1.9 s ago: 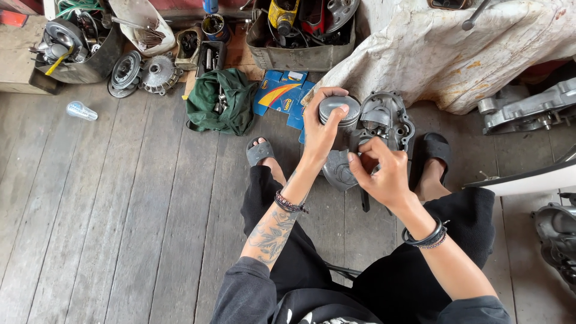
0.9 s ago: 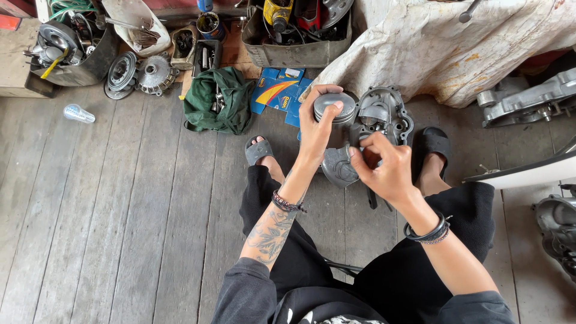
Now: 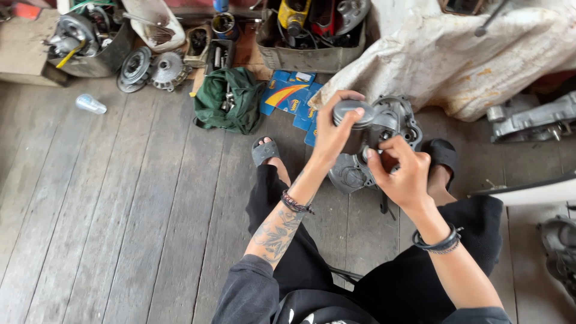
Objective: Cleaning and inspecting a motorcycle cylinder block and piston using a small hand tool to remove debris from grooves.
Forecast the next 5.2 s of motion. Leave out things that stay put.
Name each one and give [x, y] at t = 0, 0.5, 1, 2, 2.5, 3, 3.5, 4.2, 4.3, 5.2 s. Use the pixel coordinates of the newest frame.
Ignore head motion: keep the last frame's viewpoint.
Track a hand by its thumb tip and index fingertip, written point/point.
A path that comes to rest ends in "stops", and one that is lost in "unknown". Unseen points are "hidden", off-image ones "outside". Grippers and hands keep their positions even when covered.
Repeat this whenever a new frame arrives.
silver metal piston: [353, 114] [364, 135] [365, 129] [364, 122] stops
slim dark scraping tool: [383, 158] [404, 139] [412, 140] [409, 145] [410, 143] [414, 140] [411, 143] [413, 142] [412, 143] [407, 145]
left hand: [364, 111]/[364, 98] [366, 111]/[374, 106] [379, 134]/[370, 103] [372, 120]/[369, 97] [368, 119]/[367, 98] stops
right hand: [371, 149]/[379, 151] [392, 138]/[392, 129] [380, 149]/[392, 134] [376, 161]/[389, 141] [377, 157]/[394, 139] [379, 154]/[397, 136] [376, 156]/[394, 138] [376, 157]/[395, 140] [375, 157]/[395, 140] [373, 160]/[388, 142]

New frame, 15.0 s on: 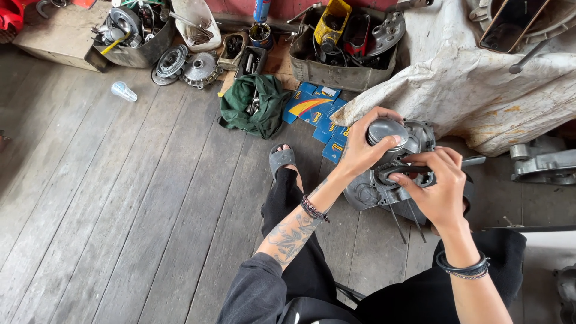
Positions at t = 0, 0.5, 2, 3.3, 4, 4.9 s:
slim dark scraping tool: [427, 168] [424, 170] [433, 166] [438, 164] stops
right hand: [390, 179]/[408, 165] [389, 178]/[405, 162] [397, 174]/[416, 162] [401, 171]/[421, 158] stops

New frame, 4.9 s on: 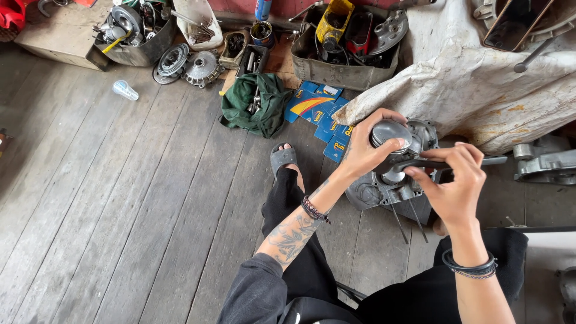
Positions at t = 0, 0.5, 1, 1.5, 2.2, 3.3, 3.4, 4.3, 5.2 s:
silver metal piston: [392, 139] [390, 138] [391, 139] [391, 139] [387, 137] [386, 137] [391, 138] [400, 147] [398, 153]
slim dark scraping tool: [444, 164] [436, 166] [442, 165] [439, 166] [422, 172] [442, 166] [456, 164] [435, 174] [442, 163]
left hand: [403, 141]/[405, 121] [398, 143]/[400, 121] [399, 144]/[402, 123] [399, 144]/[402, 122] [400, 139]/[401, 120] [400, 141]/[398, 119] [414, 158]/[401, 115] [402, 161]/[414, 117] [399, 169]/[421, 120]
right hand: [403, 171]/[423, 156] [398, 173]/[417, 162] [402, 171]/[423, 158] [400, 173]/[421, 160] [383, 179]/[402, 164] [401, 170]/[422, 158] [416, 162]/[435, 155] [417, 166]/[423, 166] [429, 158]/[435, 156]

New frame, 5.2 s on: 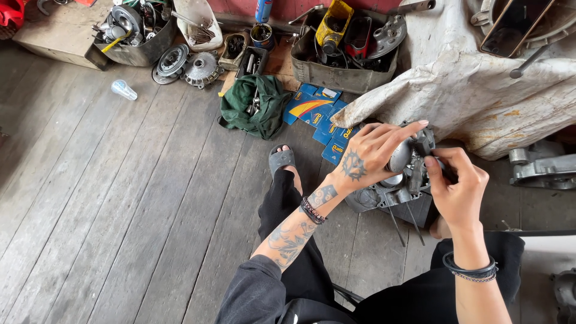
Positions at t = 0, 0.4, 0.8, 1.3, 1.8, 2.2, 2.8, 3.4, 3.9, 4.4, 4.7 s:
silver metal piston: [398, 154] [400, 153] [401, 155] [401, 157] [400, 155] [398, 156] [398, 154] [398, 156] [403, 165] [399, 157] [396, 156]
slim dark scraping tool: [441, 165] [435, 174] [429, 181] [428, 181] [435, 177] [442, 171] [439, 171] [444, 168] [443, 174] [431, 183] [449, 175]
left hand: [398, 170]/[421, 121] [395, 169]/[420, 122] [400, 165]/[421, 123] [401, 164]/[424, 124] [400, 169]/[421, 123] [403, 174]/[422, 123] [403, 169]/[421, 122] [411, 171]/[423, 124] [400, 168]/[431, 126] [399, 168]/[416, 115] [413, 166]/[407, 137]
right hand: [428, 159]/[434, 157] [419, 172]/[425, 167] [411, 183]/[416, 177] [411, 185]/[415, 180] [417, 178]/[422, 174] [426, 168]/[432, 167] [424, 171]/[429, 167] [428, 166]/[433, 163] [426, 173]/[429, 168] [415, 188]/[420, 182] [432, 171]/[437, 165]

